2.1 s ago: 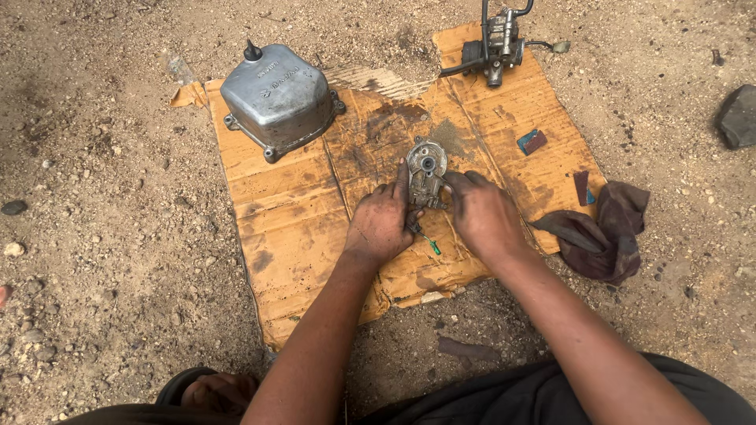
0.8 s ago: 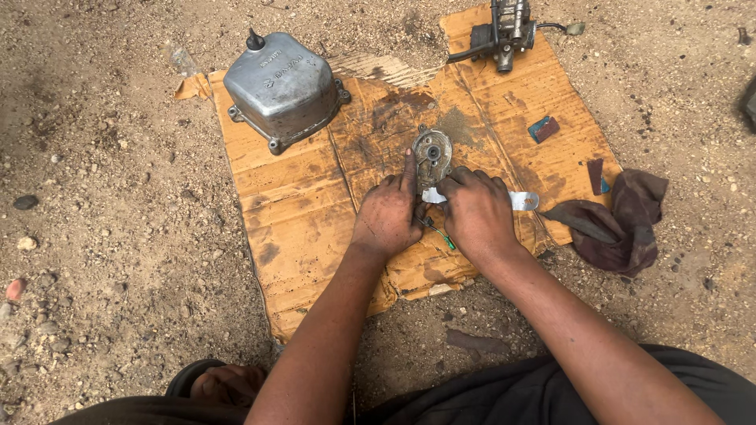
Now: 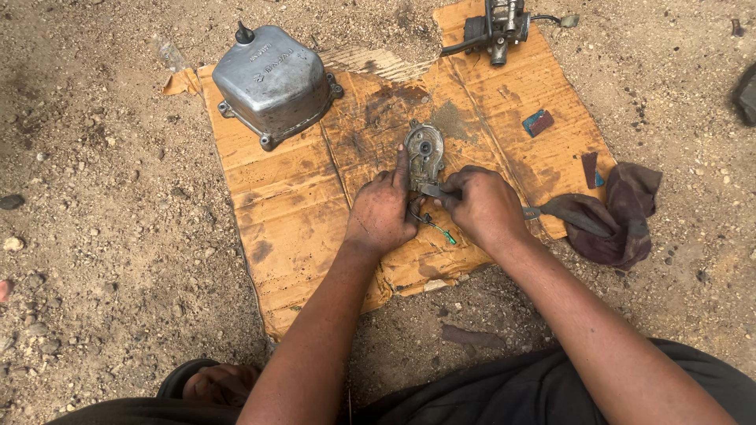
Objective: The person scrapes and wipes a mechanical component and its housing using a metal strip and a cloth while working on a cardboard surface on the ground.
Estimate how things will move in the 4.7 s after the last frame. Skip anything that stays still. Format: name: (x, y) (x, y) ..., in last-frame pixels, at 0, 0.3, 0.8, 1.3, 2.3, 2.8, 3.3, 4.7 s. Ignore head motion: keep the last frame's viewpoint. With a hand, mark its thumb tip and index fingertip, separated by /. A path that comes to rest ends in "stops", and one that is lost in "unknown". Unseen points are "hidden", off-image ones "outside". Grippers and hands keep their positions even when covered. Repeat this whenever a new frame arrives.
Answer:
small oval metal housing with green-tipped wire: (423, 159) (423, 159) (426, 159) (426, 160) (417, 148) (431, 154) (448, 163) (456, 173)
flat metal strip: (478, 202) (478, 188) (508, 200) (453, 211) (498, 160) (507, 157) (496, 177) (497, 163)
left hand: (416, 210)/(396, 147) (417, 209)/(399, 146) (421, 202)/(397, 143) (427, 205)/(406, 147) (405, 184)/(404, 160) (411, 196)/(420, 168) (417, 201)/(429, 174) (431, 188)/(428, 162)
right hand: (443, 203)/(444, 196) (449, 205)/(438, 183) (466, 191)/(474, 192) (445, 198)/(451, 209) (485, 149)/(489, 162) (491, 148)/(494, 156) (466, 172)/(470, 173) (470, 165)/(480, 160)

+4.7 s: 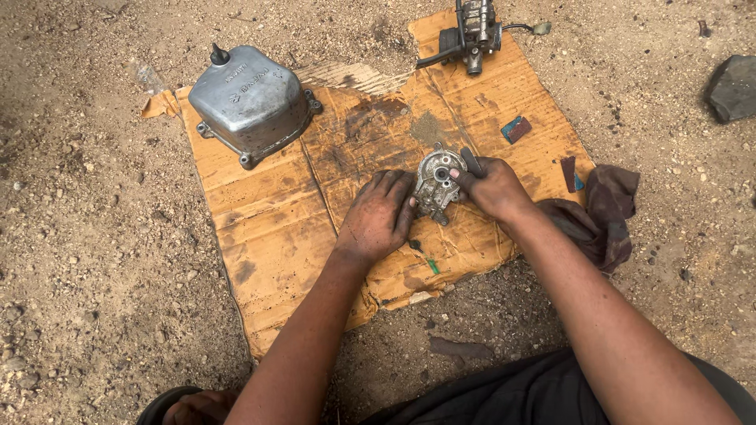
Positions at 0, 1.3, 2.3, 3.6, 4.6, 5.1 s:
small oval metal housing with green-tipped wire: (438, 184) (386, 202) (388, 191) (393, 194) stops
flat metal strip: (478, 172) (475, 229) (422, 228) (441, 223) (448, 223) (440, 225)
left hand: (413, 201)/(409, 175) (371, 228)/(359, 193) (372, 220)/(360, 180) (375, 222)/(365, 180) (379, 228)/(372, 182) (381, 226)/(376, 183)
right hand: (452, 176)/(463, 170) (458, 222)/(446, 204) (402, 220)/(396, 215) (425, 216)/(423, 209) (446, 211)/(438, 208) (431, 219)/(432, 219)

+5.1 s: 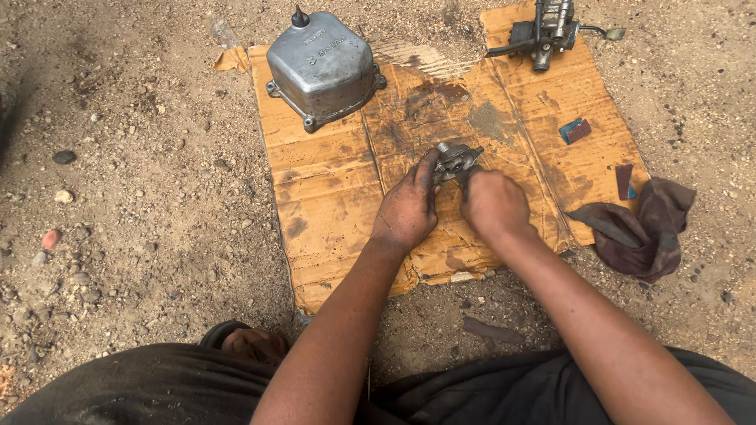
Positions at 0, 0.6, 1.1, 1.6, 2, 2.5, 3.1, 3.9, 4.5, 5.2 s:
flat metal strip: (487, 198) (495, 190) (491, 187) (490, 193) (491, 190) (491, 191) (493, 188) (492, 180) (495, 177) (504, 172)
right hand: (480, 191)/(480, 191) (480, 192)/(483, 199) (470, 185)/(480, 198) (474, 191)/(479, 193) (469, 190)/(473, 201) (469, 195)/(475, 199) (480, 194)/(479, 199) (473, 187)/(469, 178) stops

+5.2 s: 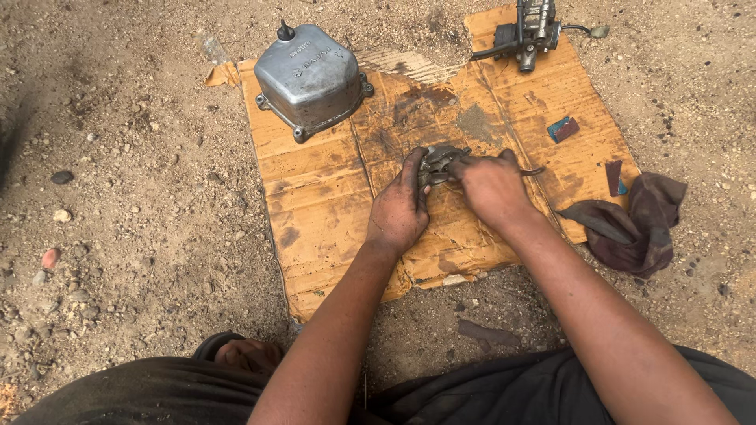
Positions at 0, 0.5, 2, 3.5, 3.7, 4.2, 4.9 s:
small oval metal housing with green-tipped wire: (441, 164) (442, 162) (448, 163) (457, 183) stops
flat metal strip: (496, 171) (497, 179) (533, 134) (523, 203) (522, 202) (531, 207) (531, 206)
left hand: (426, 186)/(420, 145) (426, 187)/(419, 145) (416, 205)/(450, 169) (453, 218)/(459, 174) stops
right hand: (474, 179)/(462, 178) (466, 185)/(463, 178) (528, 115)/(527, 127) (493, 182)/(506, 198) (489, 178)/(502, 197) (491, 186)/(501, 194) (488, 190)/(499, 196)

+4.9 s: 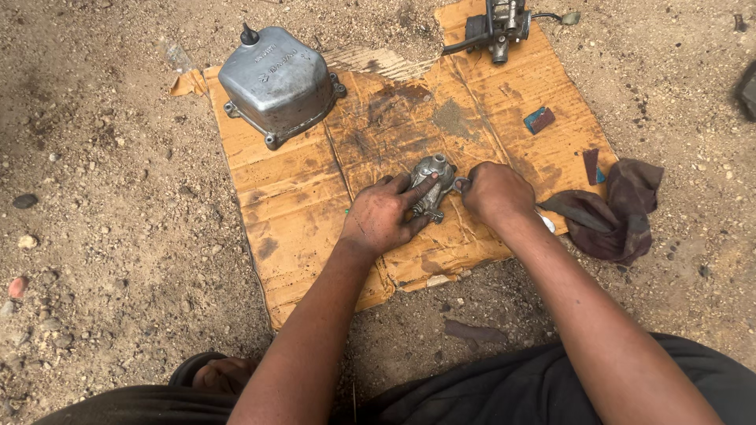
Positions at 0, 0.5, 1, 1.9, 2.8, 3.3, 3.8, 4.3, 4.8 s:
flat metal strip: (503, 205) (501, 202) (502, 198) (504, 202) (497, 207) (496, 211) (491, 220) (492, 222) (485, 226)
right hand: (461, 192)/(473, 197) (458, 189)/(472, 199) (471, 186)/(475, 191) (455, 184)/(469, 195) (461, 185)/(472, 192) (456, 190)/(466, 198) (447, 194)/(462, 204) (445, 200)/(457, 205) (441, 197)/(455, 207)

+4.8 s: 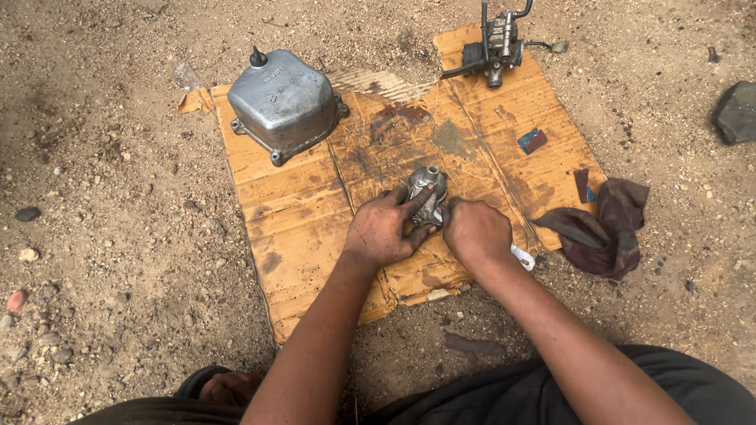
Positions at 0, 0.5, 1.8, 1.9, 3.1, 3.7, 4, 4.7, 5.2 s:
small oval metal housing with green-tipped wire: (425, 196) (431, 195) (432, 189) (432, 188) (428, 192) (445, 204) (426, 197) stops
flat metal strip: (487, 237) (494, 234) (500, 197) (497, 208) (481, 219) (508, 202) (498, 191) (484, 187) (485, 189)
left hand: (434, 230)/(428, 189) (432, 232)/(432, 189) (421, 229)/(414, 177) (421, 225)/(414, 176) (424, 217)/(417, 175) (411, 220)/(432, 172) (387, 204)/(392, 157) (393, 202)/(398, 174) (395, 199)/(398, 174)
right hand: (443, 209)/(457, 218) (453, 210)/(461, 212) (485, 182)/(480, 170) (476, 193)/(474, 187) (464, 197)/(465, 210) (496, 160)/(501, 171) (482, 168)/(481, 160) (459, 183)/(441, 172) (464, 192)/(447, 177)

